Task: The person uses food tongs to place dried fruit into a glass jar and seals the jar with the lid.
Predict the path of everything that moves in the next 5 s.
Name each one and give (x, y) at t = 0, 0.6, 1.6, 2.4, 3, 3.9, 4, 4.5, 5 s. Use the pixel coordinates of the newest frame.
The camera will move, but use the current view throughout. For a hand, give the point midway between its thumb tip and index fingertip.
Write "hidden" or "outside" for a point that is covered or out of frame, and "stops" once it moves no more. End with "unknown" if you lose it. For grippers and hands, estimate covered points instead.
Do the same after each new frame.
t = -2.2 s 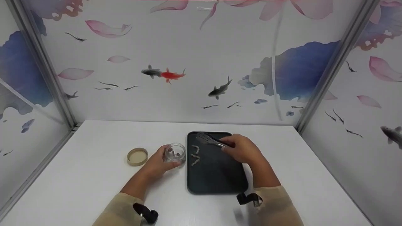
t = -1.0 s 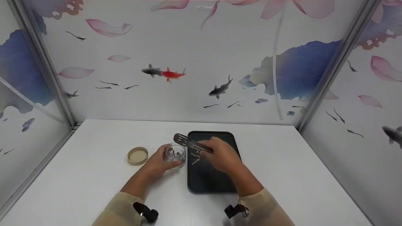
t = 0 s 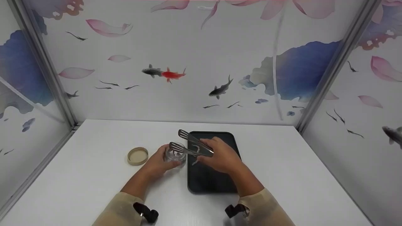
metal food tongs: (195, 147) (207, 143) (209, 149) (210, 149) (210, 145) (209, 140) (208, 140) (201, 142) (194, 145)
dried fruit strip: (197, 148) (197, 148) hidden (196, 146) (196, 140) (192, 132) (190, 132) (181, 134) (172, 137)
right hand: (202, 149) (213, 146) (217, 151) (217, 153) (217, 150) (216, 144) (214, 144) (208, 146) (201, 149)

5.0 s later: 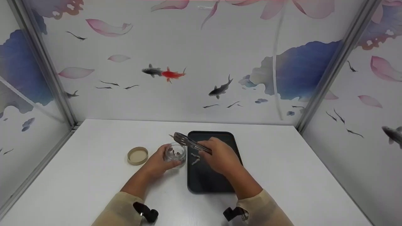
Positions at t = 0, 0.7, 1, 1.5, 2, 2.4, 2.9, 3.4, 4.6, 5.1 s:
metal food tongs: (194, 144) (193, 144) (193, 144) (195, 146) (207, 143) (209, 147) (211, 151) (211, 151) (209, 144) (203, 143)
dried fruit strip: (195, 155) (195, 155) (195, 155) (195, 155) (195, 155) (195, 155) (195, 155) (197, 149) (195, 138) (190, 136)
right hand: (201, 148) (200, 148) (200, 148) (202, 148) (214, 145) (216, 151) (217, 154) (218, 154) (215, 148) (210, 147)

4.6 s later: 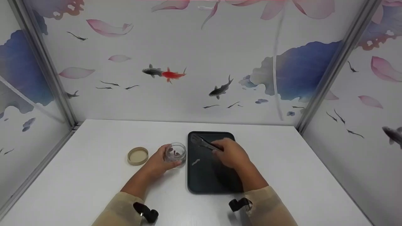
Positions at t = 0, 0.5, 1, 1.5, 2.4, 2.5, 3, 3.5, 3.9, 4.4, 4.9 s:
metal food tongs: (209, 144) (204, 143) (196, 145) (192, 148) (191, 147) (192, 147) (198, 148) (207, 149) (212, 151) (213, 160) (212, 160)
dried fruit strip: (195, 139) (190, 137) (181, 139) (176, 142) hidden hidden hidden hidden hidden hidden hidden
right hand: (215, 148) (210, 147) (203, 149) (198, 151) (199, 150) (199, 150) (205, 150) (214, 152) (220, 154) (221, 161) (221, 162)

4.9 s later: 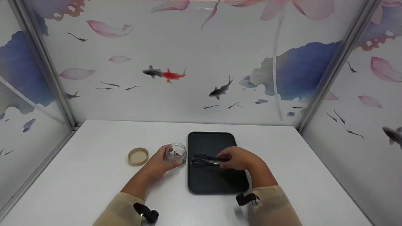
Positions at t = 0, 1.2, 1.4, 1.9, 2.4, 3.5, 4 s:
metal food tongs: (212, 161) (213, 148) (211, 146) (203, 144) (195, 144) (197, 140) (216, 130)
dried fruit strip: (196, 161) (194, 145) (193, 144) (181, 140) (174, 139) hidden hidden
right hand: (221, 162) (221, 151) (220, 149) (211, 147) (202, 148) (205, 143) (222, 135)

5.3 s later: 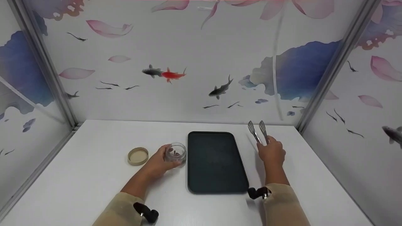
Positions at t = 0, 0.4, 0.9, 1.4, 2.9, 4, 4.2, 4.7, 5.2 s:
metal food tongs: (260, 136) (265, 141) (266, 144) (264, 140) (267, 152) stops
right hand: (265, 140) (270, 146) (271, 150) (267, 140) (197, 143) (180, 153) stops

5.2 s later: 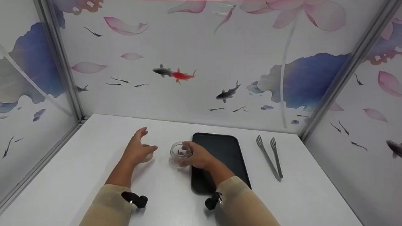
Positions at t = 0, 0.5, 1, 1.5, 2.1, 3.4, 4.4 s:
small glass jar: (180, 153) (181, 153) (181, 152) (181, 149) (187, 143) stops
round tan jar lid: (146, 156) (146, 151) (146, 150) (153, 145) (163, 139) (168, 133) (172, 133)
left hand: (155, 137) (149, 148) (148, 149) (156, 142) (164, 136) (170, 133) (177, 132)
right hand: (184, 154) (184, 154) (184, 153) (184, 150) (190, 143) stops

